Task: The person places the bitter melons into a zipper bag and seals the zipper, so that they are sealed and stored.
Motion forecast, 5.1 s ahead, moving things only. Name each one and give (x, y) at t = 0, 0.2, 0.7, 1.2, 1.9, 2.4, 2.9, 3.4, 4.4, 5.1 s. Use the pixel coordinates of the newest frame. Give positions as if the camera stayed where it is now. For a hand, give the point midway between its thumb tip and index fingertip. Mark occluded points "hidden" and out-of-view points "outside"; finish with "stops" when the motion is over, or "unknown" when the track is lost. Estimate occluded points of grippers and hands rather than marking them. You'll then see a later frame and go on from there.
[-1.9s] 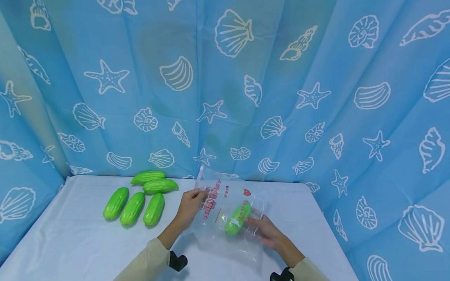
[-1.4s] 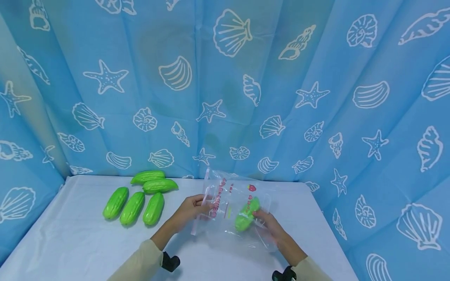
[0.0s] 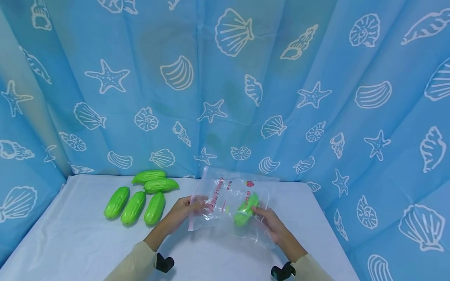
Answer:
clear zipper bag with red print: (234, 206) (232, 206) (230, 212) (230, 209) (228, 212) stops
green bitter melon: (247, 209) (245, 208) (240, 213) (238, 212) stops
green bitter melon: (155, 209) (155, 209) (155, 209) (155, 209) (155, 209) (155, 209) (154, 208) (155, 204) (165, 203) (181, 202)
left hand: (210, 198) (211, 203) (210, 201) (209, 198) (195, 194) (176, 191) (164, 198) (161, 201) (171, 199) (184, 197)
right hand: (255, 202) (256, 202) (259, 203) stops

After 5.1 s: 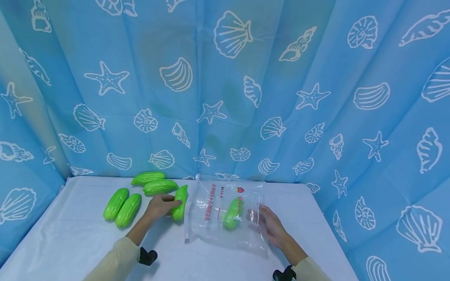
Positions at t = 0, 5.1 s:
clear zipper bag with red print: (226, 214) (221, 223)
green bitter melon: (233, 213) (253, 222)
green bitter melon: (180, 204) (239, 224)
right hand: (261, 202) (246, 213)

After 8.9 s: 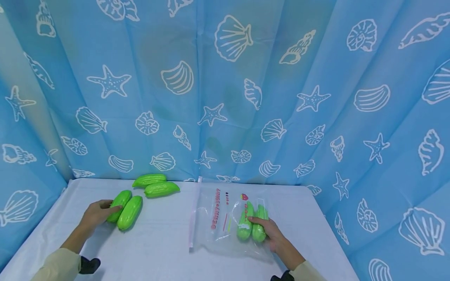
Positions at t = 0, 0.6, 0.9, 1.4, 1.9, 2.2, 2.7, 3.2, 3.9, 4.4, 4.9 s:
green bitter melon: (120, 206) (120, 206) (120, 207) (119, 207) (120, 207) (119, 207) (120, 207) (120, 207) (117, 200) (136, 191) (164, 195)
left hand: (124, 201) (124, 201) (124, 201) (124, 202) (125, 202) (125, 201) (125, 202) (125, 202) (122, 195) (140, 185) (168, 190)
right hand: (253, 213) (257, 208) (264, 202) (270, 202) (271, 204) (269, 206) (268, 210) stops

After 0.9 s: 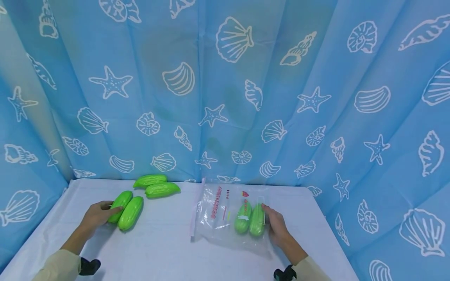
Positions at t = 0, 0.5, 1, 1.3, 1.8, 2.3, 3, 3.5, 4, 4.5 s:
green bitter melon: (121, 207) (121, 207) (121, 207) (121, 207) (121, 207) (121, 207) (118, 200) (137, 191) (165, 195) (179, 202)
left hand: (125, 202) (125, 202) (125, 202) (126, 202) (125, 202) (126, 203) (123, 196) (141, 186) (169, 190) (182, 197)
right hand: (265, 203) (271, 203) (271, 204) (269, 207) (268, 210) (266, 214) stops

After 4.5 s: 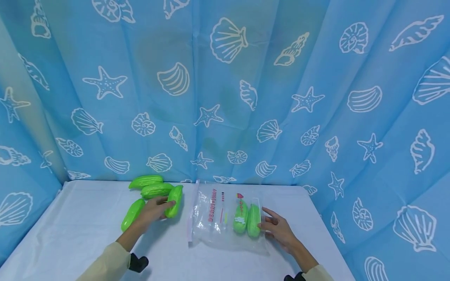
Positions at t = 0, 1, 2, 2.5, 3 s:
green bitter melon: (174, 201) (184, 207) (191, 210) (198, 210) (206, 210)
left hand: (178, 198) (187, 204) (194, 207) (199, 206) (205, 207)

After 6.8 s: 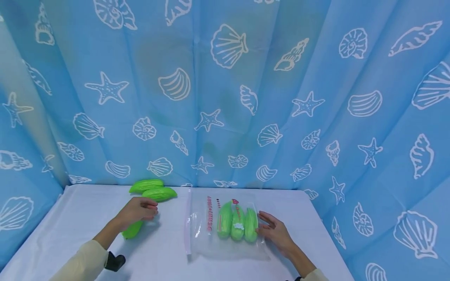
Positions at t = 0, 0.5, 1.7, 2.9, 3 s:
green bitter melon: (134, 226) (134, 226) (135, 221) (144, 218) (147, 217)
left hand: (164, 206) (145, 202) (144, 211) (152, 209) (154, 208)

